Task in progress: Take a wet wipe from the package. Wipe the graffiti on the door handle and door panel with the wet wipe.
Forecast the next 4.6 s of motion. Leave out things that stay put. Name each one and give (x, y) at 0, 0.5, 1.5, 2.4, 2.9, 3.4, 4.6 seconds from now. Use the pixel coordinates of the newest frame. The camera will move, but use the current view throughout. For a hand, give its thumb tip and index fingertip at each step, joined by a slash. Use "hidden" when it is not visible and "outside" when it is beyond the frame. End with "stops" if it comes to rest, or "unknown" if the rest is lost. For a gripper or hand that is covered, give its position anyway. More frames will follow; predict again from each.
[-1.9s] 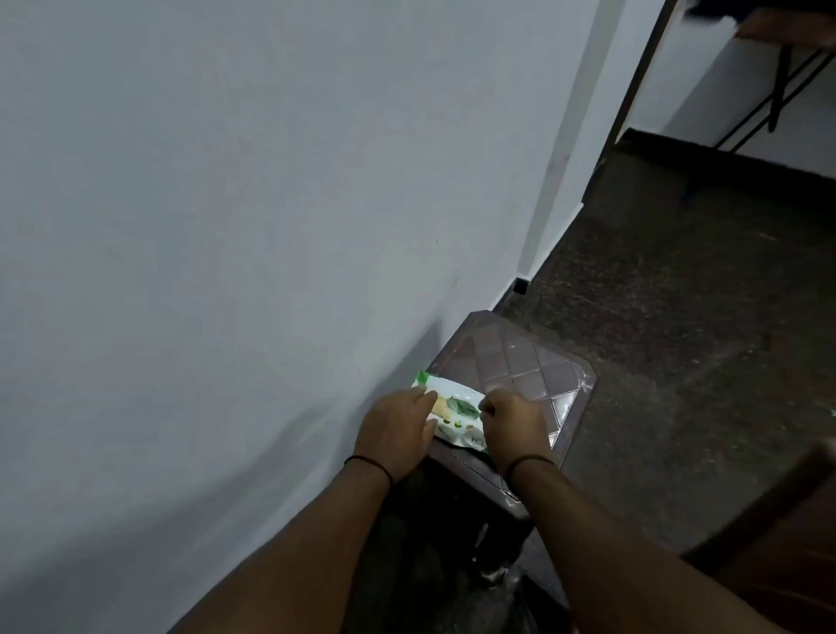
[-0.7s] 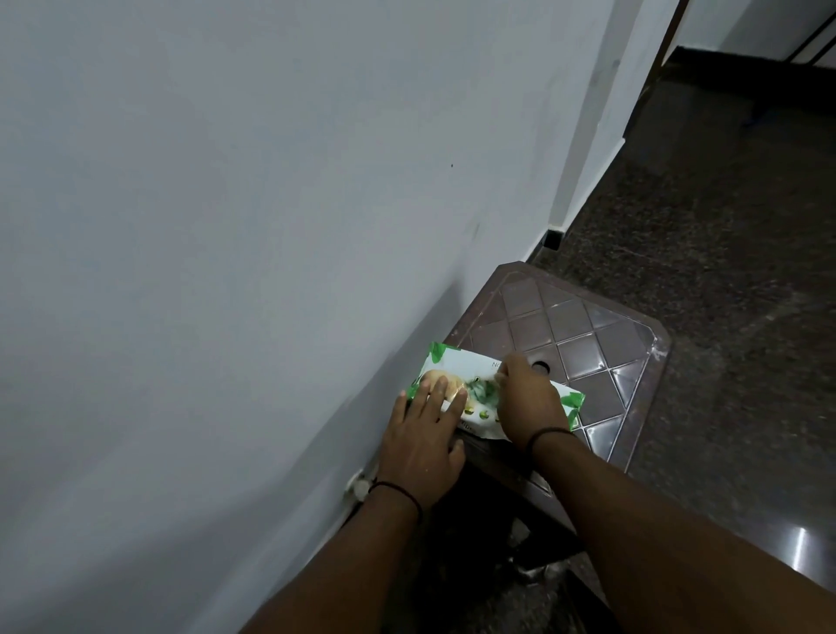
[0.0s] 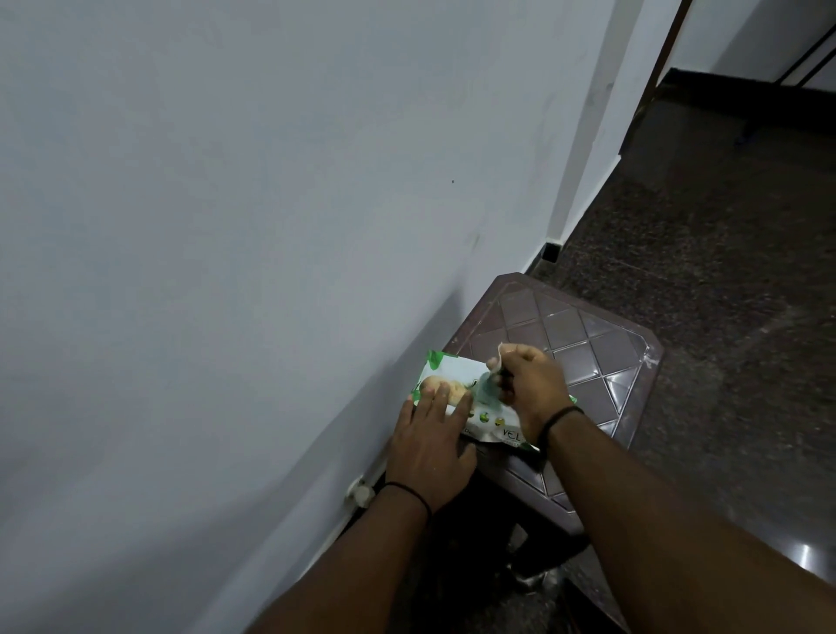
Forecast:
right hand: (502, 354)/(497, 356) (502, 373)/(511, 382) unknown

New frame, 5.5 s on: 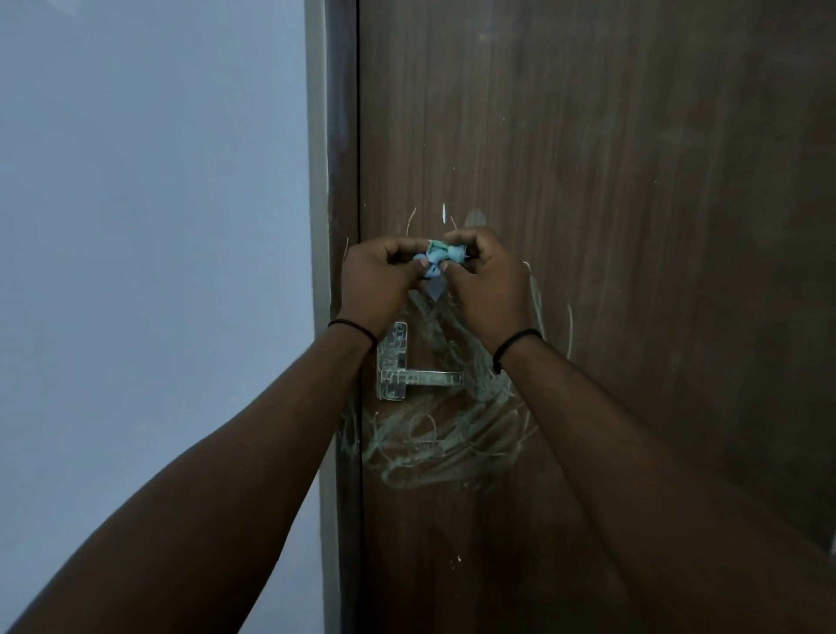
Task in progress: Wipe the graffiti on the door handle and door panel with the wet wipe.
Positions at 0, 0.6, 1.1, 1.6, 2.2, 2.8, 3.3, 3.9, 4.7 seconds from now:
light blue wet wipe: (439, 259) (430, 303) (404, 319) (391, 309) (383, 308) (407, 323) (392, 317) (388, 331) (410, 321)
left hand: (426, 263)/(428, 248) (387, 307)/(397, 299) (360, 353)/(368, 351) (357, 355)/(369, 353) (361, 369)/(374, 368) (365, 351)/(374, 348) (362, 363)/(371, 358) (357, 374)/(370, 363) (360, 365)/(372, 360)
right hand: (449, 263)/(445, 240) (432, 304)/(437, 282) (418, 326)/(406, 316) (405, 325)/(389, 316) (395, 328)/(375, 327) (410, 333)/(408, 323) (398, 325)/(392, 314) (400, 338)/(398, 345) (419, 331)/(415, 338)

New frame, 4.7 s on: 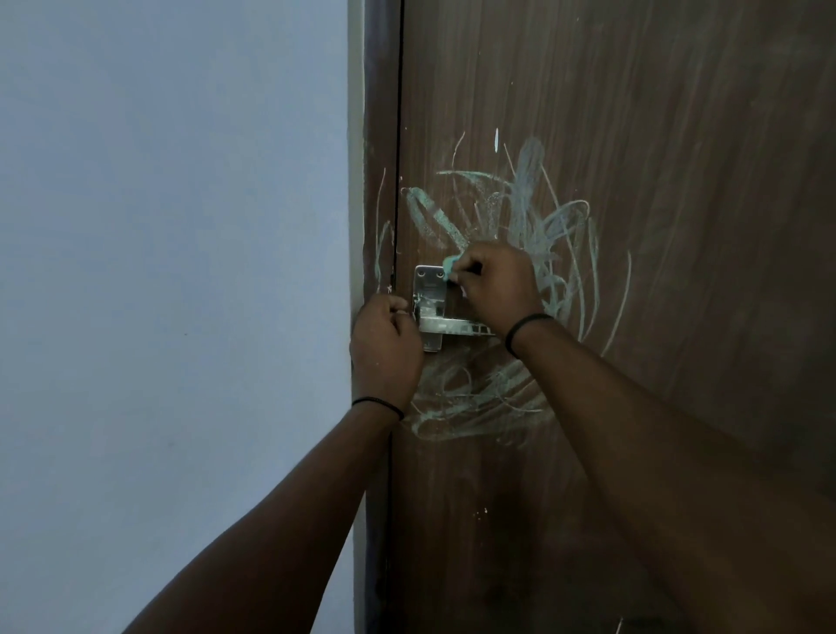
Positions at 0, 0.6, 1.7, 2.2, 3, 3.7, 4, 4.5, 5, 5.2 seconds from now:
light blue wet wipe: (451, 265) (439, 265) (431, 268) (416, 273) (441, 267) (428, 307) (435, 306) (428, 320) (439, 316) (496, 327)
left hand: (396, 312)/(409, 306) (399, 310)/(409, 303) (390, 318)/(401, 306) (388, 324)/(399, 311) (393, 323)/(404, 309) (379, 328)/(387, 315) (379, 327)/(387, 314) (391, 328)/(399, 313) (401, 323)/(410, 313) (396, 324)/(404, 313)
right hand: (460, 277)/(456, 284) (444, 268)/(439, 261) (447, 274)/(436, 273) (427, 299)/(414, 305) (447, 277)/(435, 275) (434, 306)/(428, 307) (446, 304)/(442, 315) (437, 314)/(433, 312) (452, 322)/(437, 315) (503, 335)/(491, 321)

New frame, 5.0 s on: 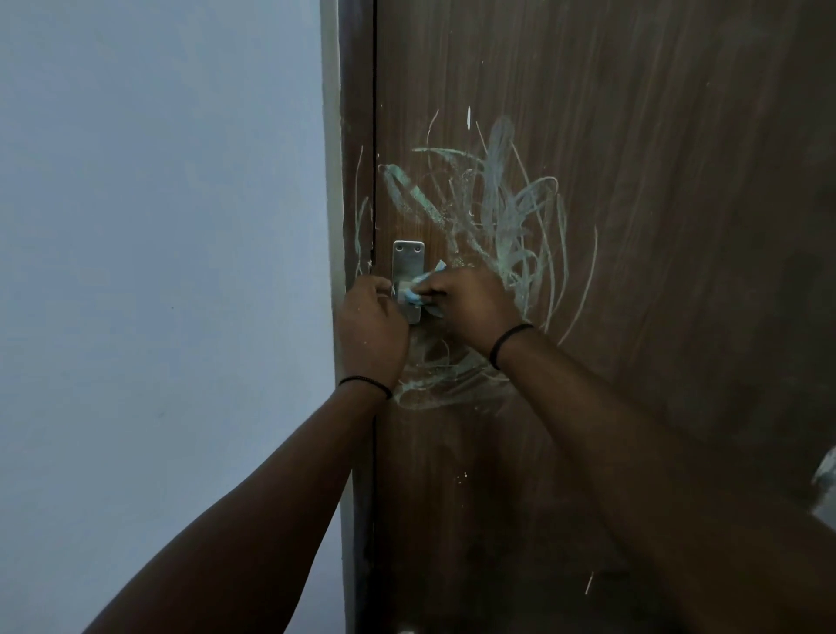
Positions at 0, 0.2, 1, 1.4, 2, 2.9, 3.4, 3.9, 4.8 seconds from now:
light blue wet wipe: (417, 289) (471, 299) (466, 292) (394, 276) (479, 303) (408, 310) (413, 308) (390, 272) (397, 279)
left hand: (380, 295)/(389, 285) (375, 296)/(383, 286) (376, 309)/(383, 297) (367, 309)/(377, 298) (386, 308)/(395, 295) (361, 304)/(369, 295) (362, 306)/(368, 296) (362, 319)/(371, 307) (387, 285)/(384, 282)
right hand: (429, 294)/(415, 288) (477, 307)/(466, 293) (473, 307)/(464, 301) (396, 301)/(393, 304) (484, 296)/(479, 285) (402, 313)/(405, 299) (410, 312)/(405, 301) (407, 275)/(401, 286) (445, 274)/(425, 270)

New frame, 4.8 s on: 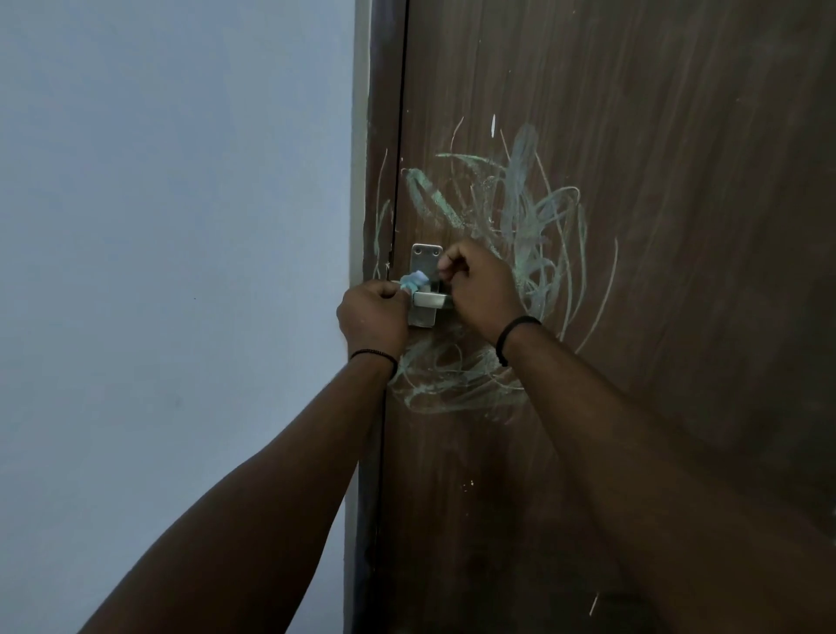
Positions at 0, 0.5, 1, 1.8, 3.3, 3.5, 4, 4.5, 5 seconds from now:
light blue wet wipe: (414, 281) (405, 289) (410, 314) (422, 325) (429, 334) (434, 320) (408, 327) (433, 329) (420, 329)
left hand: (403, 287)/(401, 284) (401, 299)/(404, 300) (404, 317)/(406, 323) (409, 333)/(419, 329) (381, 364)/(395, 352) (382, 361)/(395, 348) (392, 352)/(400, 343) (393, 326)/(405, 323) (408, 341)/(422, 349)
right hand: (462, 278)/(442, 273) (467, 291)/(452, 287) (466, 289)/(457, 276) (436, 330)/(438, 333) (434, 342)/(433, 346) (445, 311)/(446, 317) (411, 332)/(401, 336) (448, 335)/(441, 324) (416, 339)/(413, 333)

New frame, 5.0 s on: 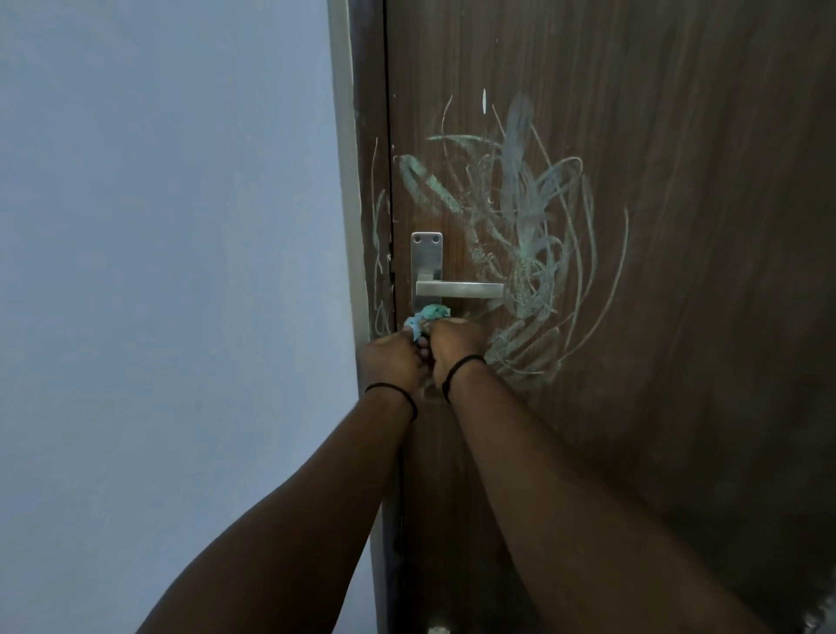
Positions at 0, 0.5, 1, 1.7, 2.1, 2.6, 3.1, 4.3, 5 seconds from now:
light blue wet wipe: (426, 319) (427, 308) (397, 236) (438, 328) (444, 328) (454, 323) (436, 230) (437, 269) (451, 278)
left hand: (415, 332)/(429, 339) (428, 310)/(423, 316) (404, 258)/(406, 250) (428, 341)/(437, 334) (439, 348)/(445, 339) (450, 327)/(444, 319) (403, 279)/(417, 285) (400, 285)/(410, 287) (401, 294)/(406, 291)
right hand: (423, 330)/(420, 324) (435, 320)/(434, 318) (447, 332)/(437, 324) (448, 325)/(452, 322) (441, 336)/(443, 322) (455, 329)/(457, 316) (450, 240)/(443, 230) (455, 267)/(440, 275) (442, 301)/(448, 295)

